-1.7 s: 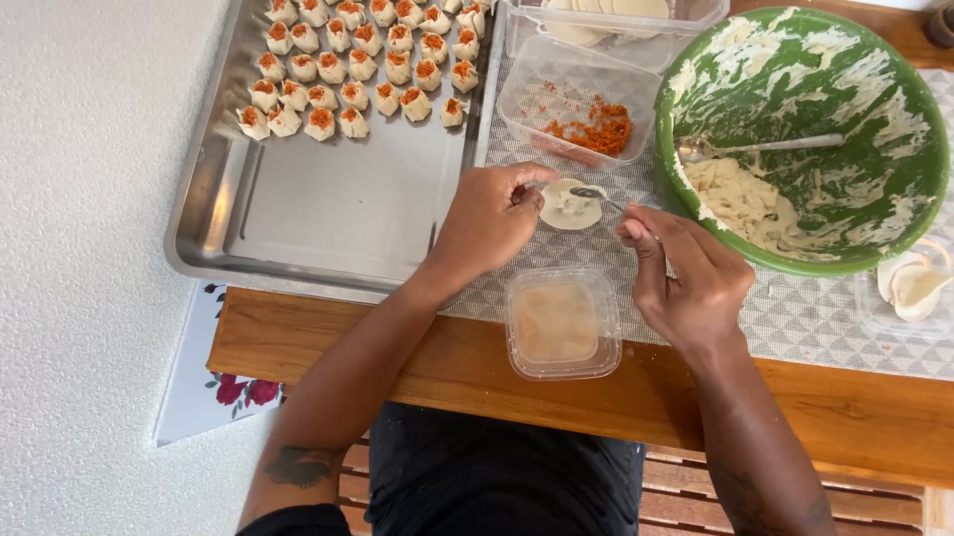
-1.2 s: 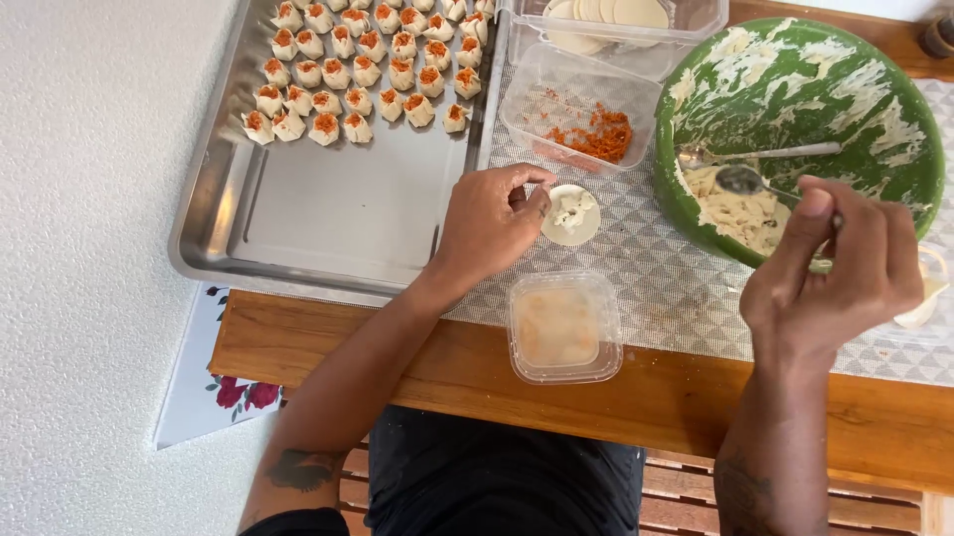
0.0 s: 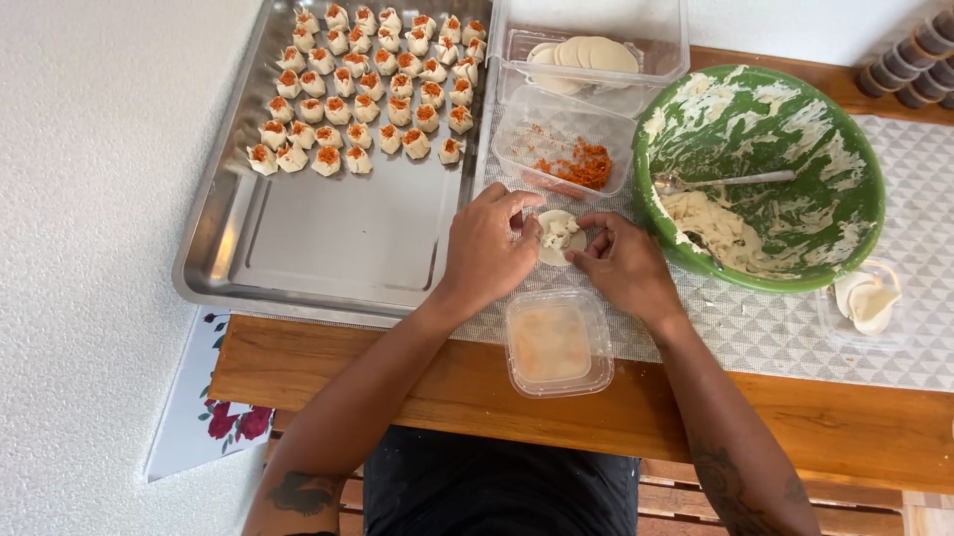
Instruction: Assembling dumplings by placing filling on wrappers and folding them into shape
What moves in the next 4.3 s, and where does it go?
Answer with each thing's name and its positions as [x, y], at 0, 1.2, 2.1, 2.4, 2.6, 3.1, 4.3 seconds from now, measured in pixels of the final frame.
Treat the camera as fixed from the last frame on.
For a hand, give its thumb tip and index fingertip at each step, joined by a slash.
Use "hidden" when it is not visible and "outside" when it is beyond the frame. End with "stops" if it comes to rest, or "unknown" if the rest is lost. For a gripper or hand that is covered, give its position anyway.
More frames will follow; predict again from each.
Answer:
dumpling wrapper with filling: [559, 237] [557, 235] [578, 235] [549, 264] [564, 259] [564, 272] [562, 289]
left hand: [532, 220]/[544, 203] [530, 219]/[541, 202] [563, 241]/[559, 240] [580, 286]/[560, 287] [578, 278]/[551, 280] [579, 294]/[565, 287] [598, 319]/[571, 302]
right hand: [575, 261]/[581, 230] [576, 235]/[582, 213] [618, 208]/[595, 181] [583, 228]/[568, 199] [578, 231]/[577, 206] [616, 230]/[597, 227] [591, 288]/[589, 261]

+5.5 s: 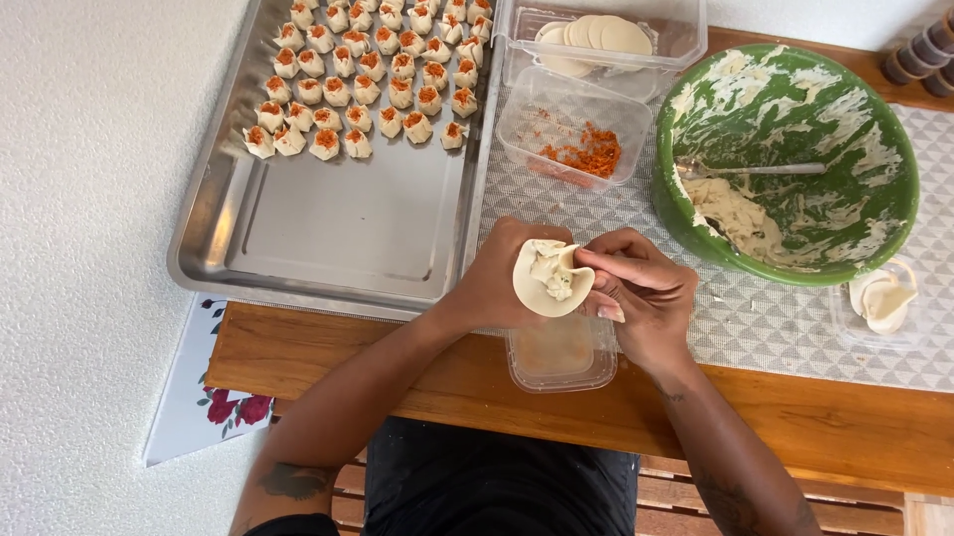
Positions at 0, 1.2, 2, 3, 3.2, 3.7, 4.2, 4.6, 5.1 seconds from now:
dumpling wrapper with filling: [552, 277] [559, 264] [567, 277] [555, 264] [553, 253] [580, 276] [575, 284] [566, 266] [571, 265]
left hand: [583, 298]/[577, 282] [614, 295]/[574, 271] [634, 320]/[602, 193] [623, 310]/[575, 171] [622, 297]/[560, 158] [638, 307]/[595, 183] [641, 328]/[629, 212] [628, 306]/[618, 207] [626, 294]/[613, 200]
right hand: [588, 273]/[584, 253] [581, 278]/[589, 252] [587, 279]/[593, 256] [591, 262]/[604, 241] [599, 297]/[590, 258] [618, 265]/[603, 264] [610, 267]/[595, 270] [601, 262]/[604, 253] [593, 275]/[593, 263]

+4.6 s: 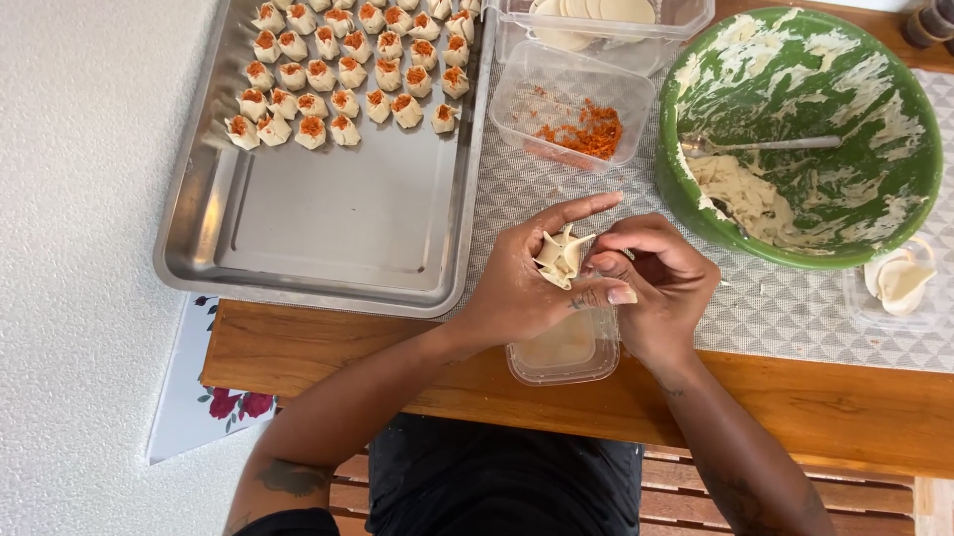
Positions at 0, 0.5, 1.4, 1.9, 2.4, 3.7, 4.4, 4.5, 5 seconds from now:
dumpling wrapper with filling: [562, 256] [567, 255] [555, 250] [578, 254] [572, 262] [543, 242] [541, 245] [536, 244] [532, 214]
small clear square tub of water: [562, 337] [562, 337] [562, 337] [562, 337] [562, 337] [562, 337] [562, 337] [562, 337] [569, 294]
left hand: [628, 299]/[617, 192] [626, 286]/[611, 185] [622, 291]/[605, 178] [631, 306]/[604, 178] [637, 306]/[634, 190] [604, 251]/[595, 176] [614, 267]/[612, 204] [609, 277]/[596, 246] [599, 259]/[586, 177]
right hand: [599, 251]/[603, 240] [591, 264]/[591, 251] [586, 252]/[595, 223] [598, 253]/[602, 245] [589, 257]/[597, 253] [609, 233]/[613, 204] [624, 217]/[626, 201] [609, 219]/[612, 210] [619, 252]/[606, 234]

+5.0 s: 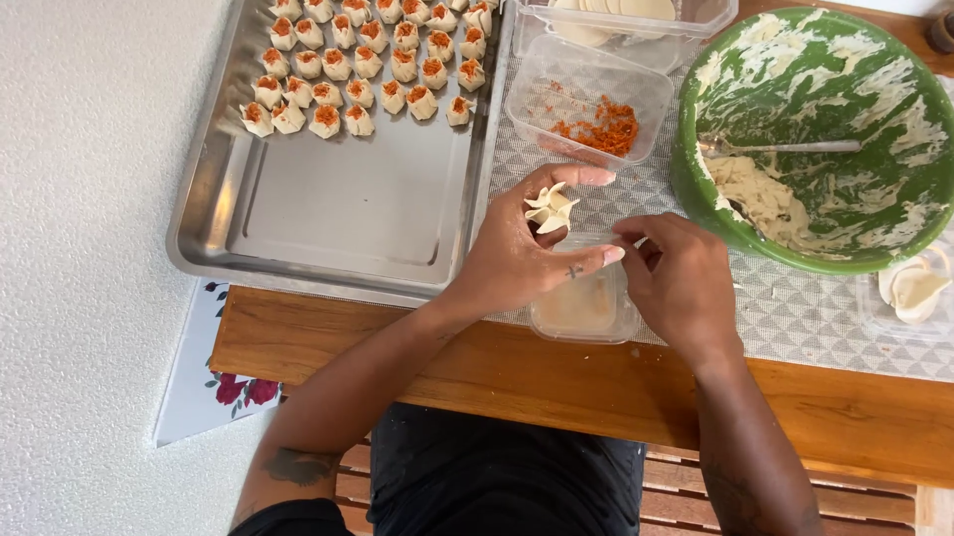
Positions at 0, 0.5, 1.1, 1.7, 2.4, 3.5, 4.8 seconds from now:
dumpling wrapper with filling: [550, 208] [558, 194] [567, 201] [595, 232] [589, 247] [528, 174] [586, 221]
small clear square tub of water: [583, 290] [595, 263] [597, 272] stops
left hand: [616, 256]/[607, 172] [564, 265]/[572, 128] [559, 279]/[582, 144] [578, 304]/[611, 178] [601, 305]/[646, 199] [550, 219]/[545, 117] [573, 288]/[607, 170]
right hand: [633, 250]/[621, 232] [595, 273]/[604, 240] [605, 229]/[618, 225] [605, 238]/[617, 217] [613, 240]/[622, 230] [593, 267]/[589, 252] [639, 232]/[632, 214]

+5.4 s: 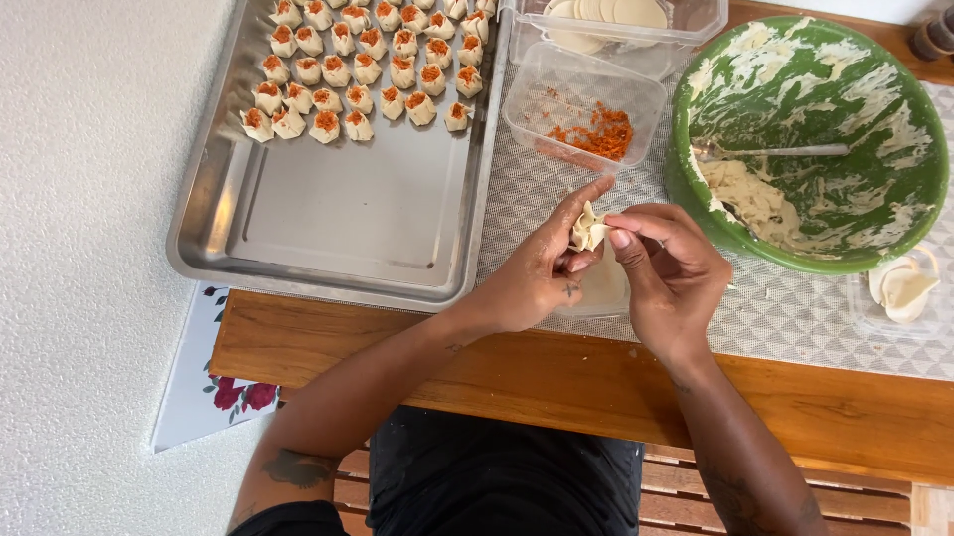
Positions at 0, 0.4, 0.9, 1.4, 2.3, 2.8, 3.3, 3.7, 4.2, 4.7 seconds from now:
dumpling wrapper with filling: [589, 229] [591, 233] [592, 239] [572, 217] [585, 228] [583, 239] [584, 242] [585, 239] [589, 240] [581, 231]
left hand: [573, 299]/[608, 184] [581, 301]/[611, 173] [588, 297]/[615, 179] [583, 279]/[609, 165] [586, 294]/[603, 169] [595, 295]/[606, 183] [607, 286]/[624, 178] [601, 291]/[624, 185] [598, 300]/[612, 179] [592, 292]/[604, 175]
right hand: [612, 226]/[611, 213] [601, 236]/[613, 217] [609, 236]/[613, 222] [590, 244]/[596, 223] [597, 238]/[603, 227] [599, 241]/[604, 222] [606, 239]/[602, 223] [617, 233]/[613, 210] [603, 243]/[612, 230] [605, 237]/[609, 222]

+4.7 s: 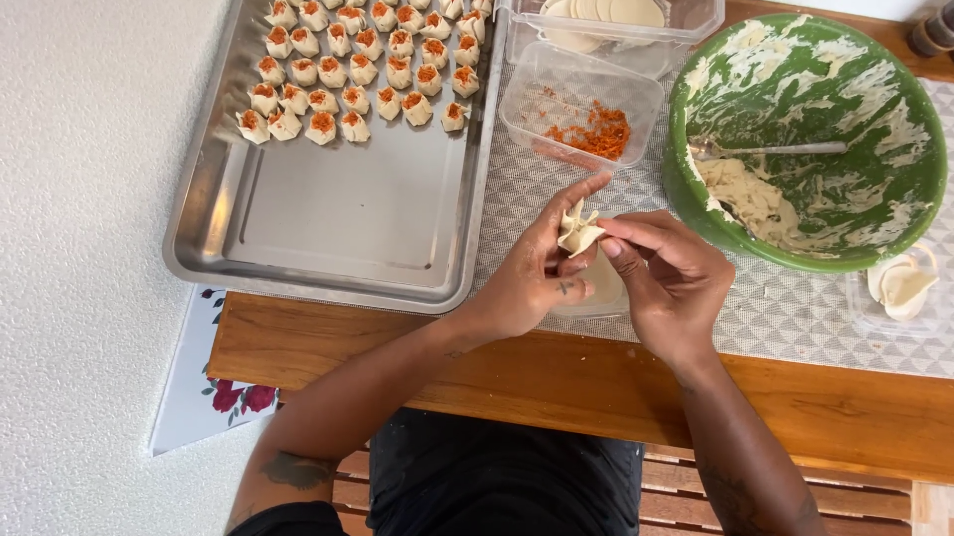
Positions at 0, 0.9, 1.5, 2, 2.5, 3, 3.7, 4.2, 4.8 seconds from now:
dumpling wrapper with filling: [578, 231] [565, 209] [596, 224] [581, 249] [576, 235] [578, 226] [609, 225] stops
left hand: [589, 292]/[601, 174] [567, 276]/[569, 153] [595, 307]/[594, 168] [607, 304]/[626, 187] [595, 291]/[602, 168] [573, 280]/[573, 153] [600, 245]/[607, 203] [591, 229]/[595, 181] [600, 243]/[595, 171]
right hand: [601, 237]/[605, 222] [589, 244]/[601, 244] [616, 231]/[621, 218] [598, 238]/[602, 230] [591, 242]/[592, 237] [578, 250]/[611, 193] [604, 241]/[622, 213] stops

